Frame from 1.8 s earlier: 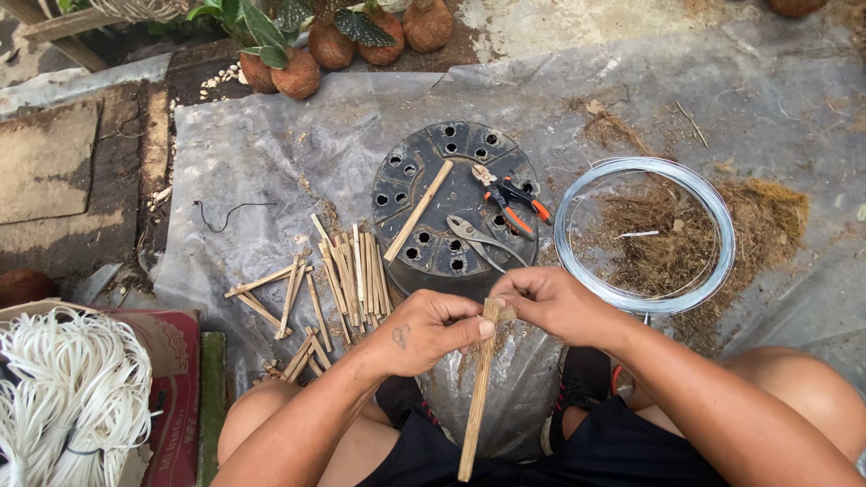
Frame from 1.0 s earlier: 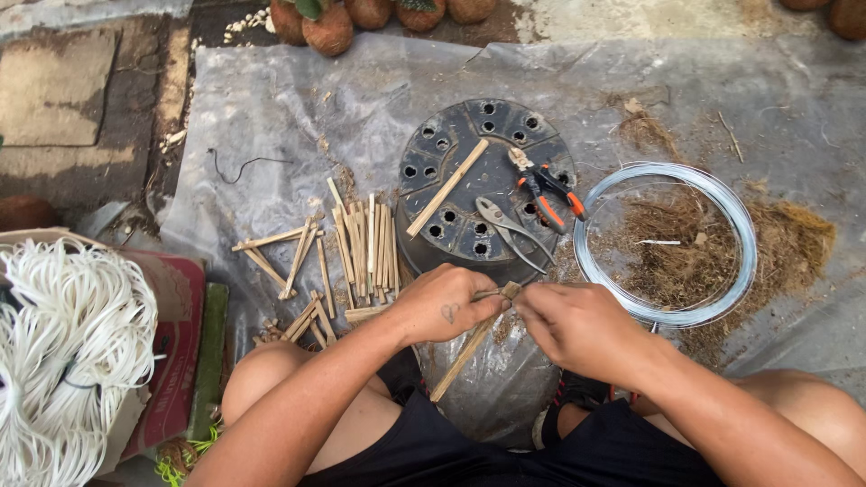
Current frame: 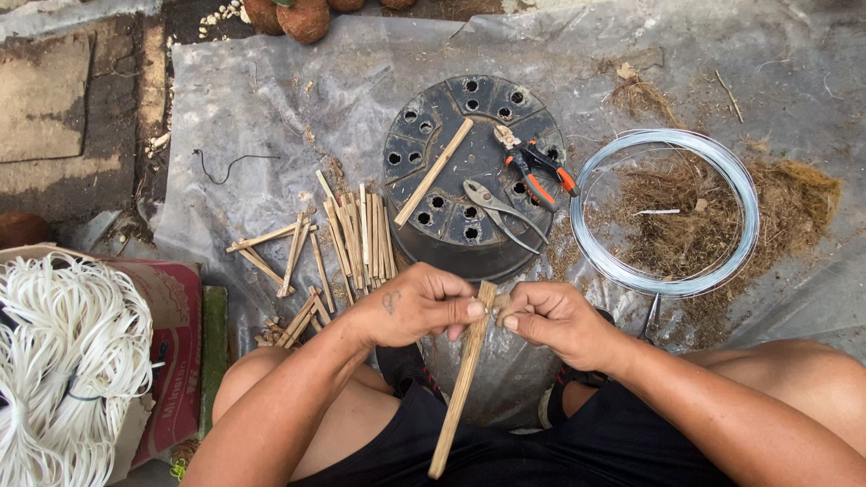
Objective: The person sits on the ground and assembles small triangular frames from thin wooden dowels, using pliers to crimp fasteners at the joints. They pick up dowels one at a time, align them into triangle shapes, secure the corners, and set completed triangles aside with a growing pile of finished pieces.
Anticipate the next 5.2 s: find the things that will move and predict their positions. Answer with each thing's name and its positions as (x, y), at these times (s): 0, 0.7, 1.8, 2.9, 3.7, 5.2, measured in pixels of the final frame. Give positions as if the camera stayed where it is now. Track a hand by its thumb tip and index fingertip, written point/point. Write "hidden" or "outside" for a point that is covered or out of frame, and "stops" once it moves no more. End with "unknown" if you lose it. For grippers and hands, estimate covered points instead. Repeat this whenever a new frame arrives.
wooden sticks bound with wire: (463, 376) (446, 368) (454, 370) (463, 366) (467, 336) (467, 319)
left hand: (483, 308)/(470, 331) (484, 329)/(477, 326) (480, 312)/(466, 328) (490, 304)/(482, 314) (481, 285)/(473, 285) (476, 269)/(471, 273)
right hand: (510, 322)/(509, 329) (505, 315)/(498, 304) (513, 331)/(501, 329) (508, 301)/(497, 292) (501, 297)/(492, 284) (498, 280)/(492, 265)

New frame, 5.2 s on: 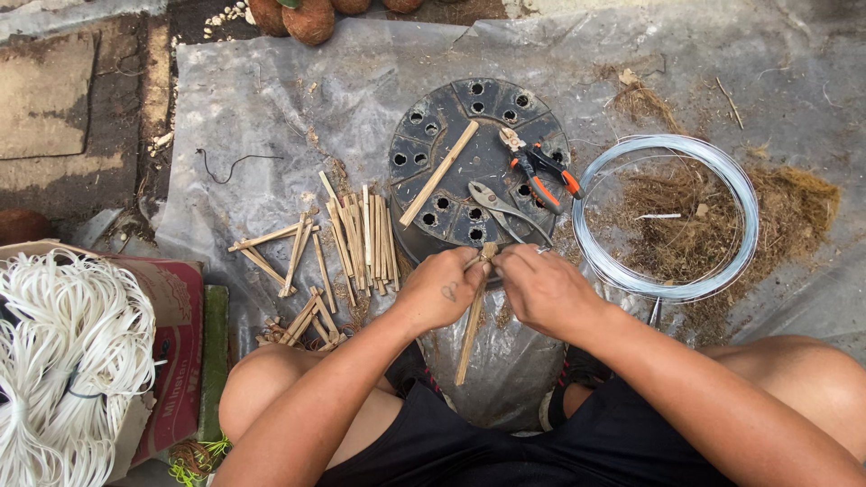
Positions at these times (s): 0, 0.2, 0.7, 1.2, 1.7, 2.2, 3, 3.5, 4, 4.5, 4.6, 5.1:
wooden sticks bound with wire: (474, 318) (485, 325) (470, 327) (473, 317) (475, 326) (471, 333) (469, 236) (442, 269) (454, 298) (424, 275) (422, 271) (435, 282)
orange and black wire cutters: (537, 165) (537, 165) (537, 165) (537, 165) (537, 165) (537, 165) (537, 165) (537, 165) (528, 161) (559, 179) (514, 283) (505, 247)
left hand: (483, 269)/(478, 273) (494, 271)/(489, 278) (482, 271)/(475, 271) (484, 264)/(478, 271) (487, 270)/(475, 276) (488, 269)/(477, 271) (488, 259)/(499, 223) (491, 239)/(479, 219) (465, 244)/(453, 249) (432, 220)/(425, 226) (429, 214)/(421, 220) (447, 226)/(436, 235)
right hand: (505, 279)/(500, 265) (508, 273)/(505, 263) (489, 277)/(498, 274) (497, 278)/(495, 265) (494, 272)/(502, 271) (498, 268)/(510, 264) (529, 254)/(527, 261) (532, 235)/(528, 223) (527, 203)/(552, 145) (560, 238)/(530, 208) (506, 329)/(486, 293) (514, 284)/(507, 216)

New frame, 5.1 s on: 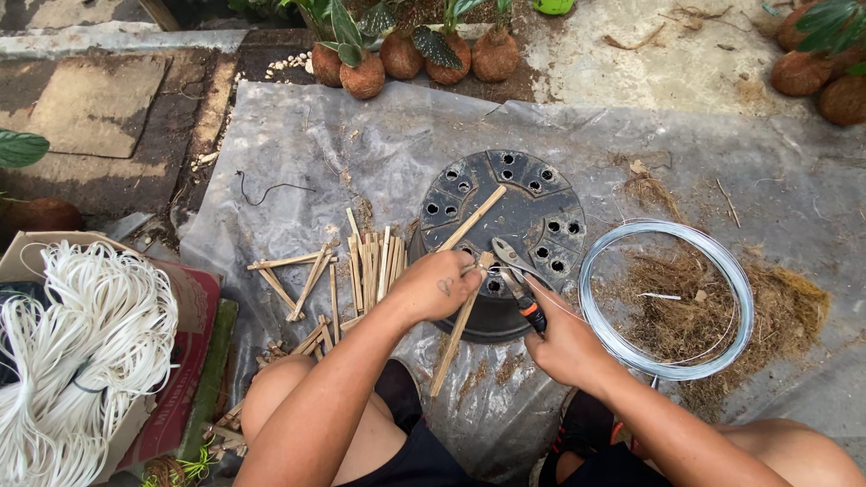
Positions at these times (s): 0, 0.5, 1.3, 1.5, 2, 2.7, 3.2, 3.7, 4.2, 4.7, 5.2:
wooden sticks bound with wire: (460, 323) (455, 334) (460, 338) (466, 336) (468, 327) (450, 304) (431, 263) (449, 281) (446, 315) (444, 339) (434, 326)
orange and black wire cutters: (526, 300) (516, 300) (517, 301) (546, 271) (556, 239) (563, 247) stops
gray metal pliers: (516, 261) (516, 261) (516, 261) (516, 261) (516, 261) (528, 245) (528, 327) (542, 332) (546, 327) (532, 306) (580, 280)
left hand: (479, 273)/(466, 280) (478, 282)/(465, 288) (480, 285)/(468, 290) (483, 278)/(474, 289) (477, 269)/(469, 281) (460, 257)/(452, 263) (470, 270)/(471, 245) (498, 294)/(501, 268) (480, 288)/(473, 277) (474, 297)/(459, 302) (458, 278)/(446, 280)
right hand: (531, 337)/(531, 273) (524, 335)/(520, 274) (523, 331)/(529, 313) (540, 301)/(541, 281) (544, 256)/(569, 222) (528, 280)/(527, 268) (547, 362)/(503, 328) (565, 364)/(533, 347) (559, 352)/(526, 305) (560, 341)/(526, 283) (589, 329)/(561, 267)

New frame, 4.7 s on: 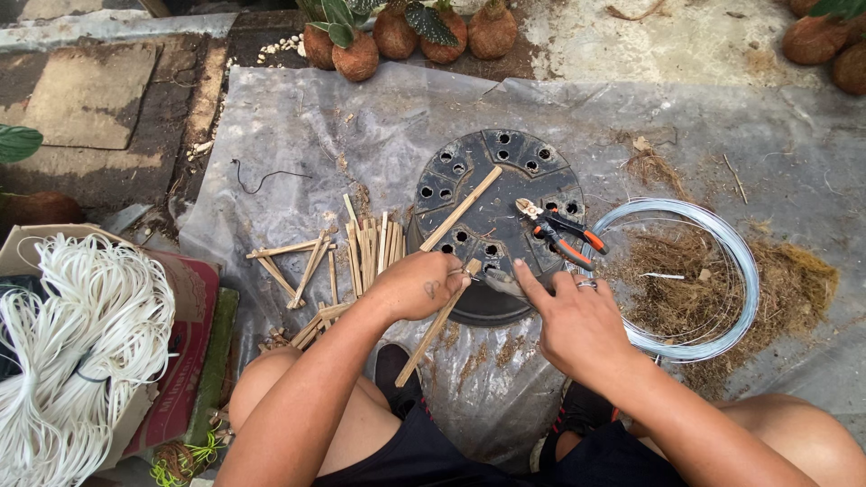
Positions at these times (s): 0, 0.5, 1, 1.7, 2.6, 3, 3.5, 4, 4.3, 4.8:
wooden sticks bound with wire: (437, 323) (426, 310) (439, 313) (440, 317) (434, 318) (431, 317) (426, 292) (442, 271) (465, 246) (429, 268)
gray metal pliers: (526, 288) (574, 261) (566, 264) (521, 279) (514, 283) (517, 287) (517, 294) (528, 322) (538, 323) (533, 280)
left hand: (466, 280)/(451, 286) (449, 261)/(437, 264) (464, 267)/(453, 269) (466, 274)/(452, 277) (464, 278)/(452, 276) (466, 280)/(451, 277) (472, 277)/(464, 261) (484, 271)/(486, 235) (490, 259)/(502, 224) (474, 249)/(465, 234)
right hand: (555, 323)/(519, 265) (582, 310)/(553, 247) (558, 299)/(542, 236) (544, 306)/(506, 256) (534, 306)/(496, 261) (531, 310)/(495, 265) (541, 318)/(510, 269) (521, 322)/(489, 303) (542, 328)/(495, 304) (543, 315)/(542, 250)

